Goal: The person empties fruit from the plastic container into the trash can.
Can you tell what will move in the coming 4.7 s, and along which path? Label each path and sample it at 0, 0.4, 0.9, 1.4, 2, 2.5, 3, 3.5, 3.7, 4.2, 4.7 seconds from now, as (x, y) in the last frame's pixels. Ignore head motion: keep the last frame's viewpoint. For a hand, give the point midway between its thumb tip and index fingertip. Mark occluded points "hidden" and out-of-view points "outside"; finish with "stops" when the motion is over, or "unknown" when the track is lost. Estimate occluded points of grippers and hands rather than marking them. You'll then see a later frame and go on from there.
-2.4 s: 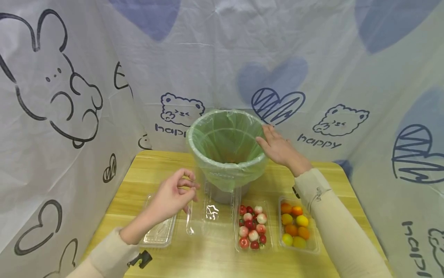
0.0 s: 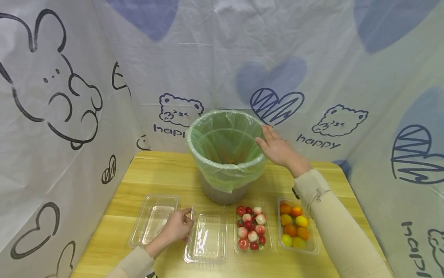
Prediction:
left hand: (192, 212) (192, 213) (192, 210) (209, 210) (227, 213) (232, 214) (232, 213) (232, 214) (233, 215) (237, 220) (236, 220)

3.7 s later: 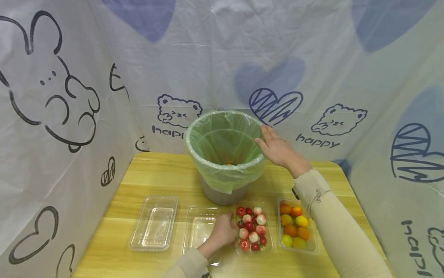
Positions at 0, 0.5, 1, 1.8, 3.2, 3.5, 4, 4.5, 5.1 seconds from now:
clear plastic container for peaches and cherries: (253, 229) (254, 232) (255, 232) (248, 224) (238, 175) (235, 158) (225, 136) (223, 129) (219, 120)
pile of small peaches and cherries: (252, 229) (254, 233) (255, 233) (249, 225) (238, 178) (234, 161) (225, 139) (222, 131) (219, 122)
left hand: (232, 217) (237, 222) (236, 222) (227, 212) (213, 169) (210, 154) (204, 136) (203, 129) (201, 124)

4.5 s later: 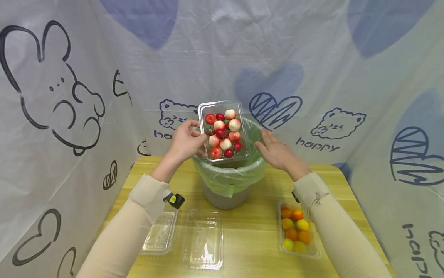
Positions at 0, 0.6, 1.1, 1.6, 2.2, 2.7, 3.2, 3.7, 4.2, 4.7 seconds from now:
clear plastic container for peaches and cherries: (223, 132) (220, 124) (220, 122) (217, 121) (218, 121) (219, 119) stops
pile of small peaches and cherries: (223, 134) (220, 125) (220, 125) (218, 122) (219, 124) (222, 137) (219, 141) (219, 135) (226, 166) (226, 166)
left hand: (204, 132) (203, 128) (203, 126) (200, 127) (200, 126) stops

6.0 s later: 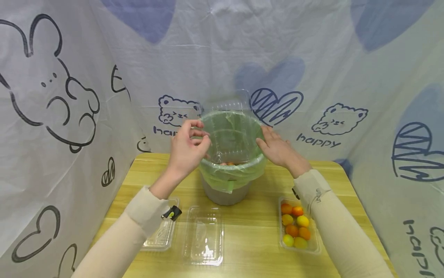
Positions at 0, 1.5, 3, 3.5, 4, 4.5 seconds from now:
clear plastic container for peaches and cherries: (230, 130) (247, 195) (250, 226) (251, 227) (252, 232) (252, 240)
left hand: (207, 134) (221, 186) (229, 216) (231, 215) (232, 218) (234, 224)

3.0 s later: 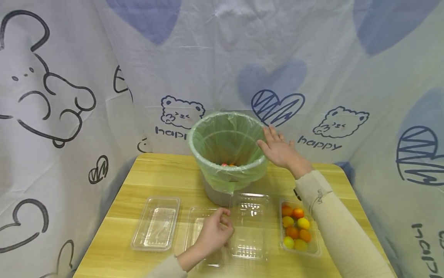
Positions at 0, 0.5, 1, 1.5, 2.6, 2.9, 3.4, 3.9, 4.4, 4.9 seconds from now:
clear plastic container for peaches and cherries: (250, 227) (252, 229) (253, 234) (252, 241) stops
left hand: (230, 217) (232, 216) (233, 219) (234, 225) (218, 204) (193, 164) (188, 123) (198, 124) stops

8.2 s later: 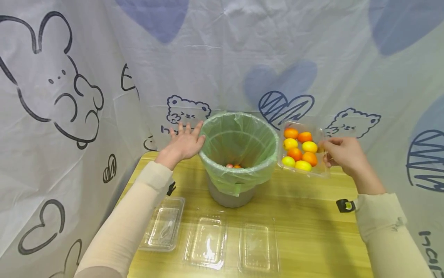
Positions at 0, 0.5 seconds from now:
clear container of orange and yellow fruit: (302, 149) (283, 132)
right hand: (311, 144) (296, 128)

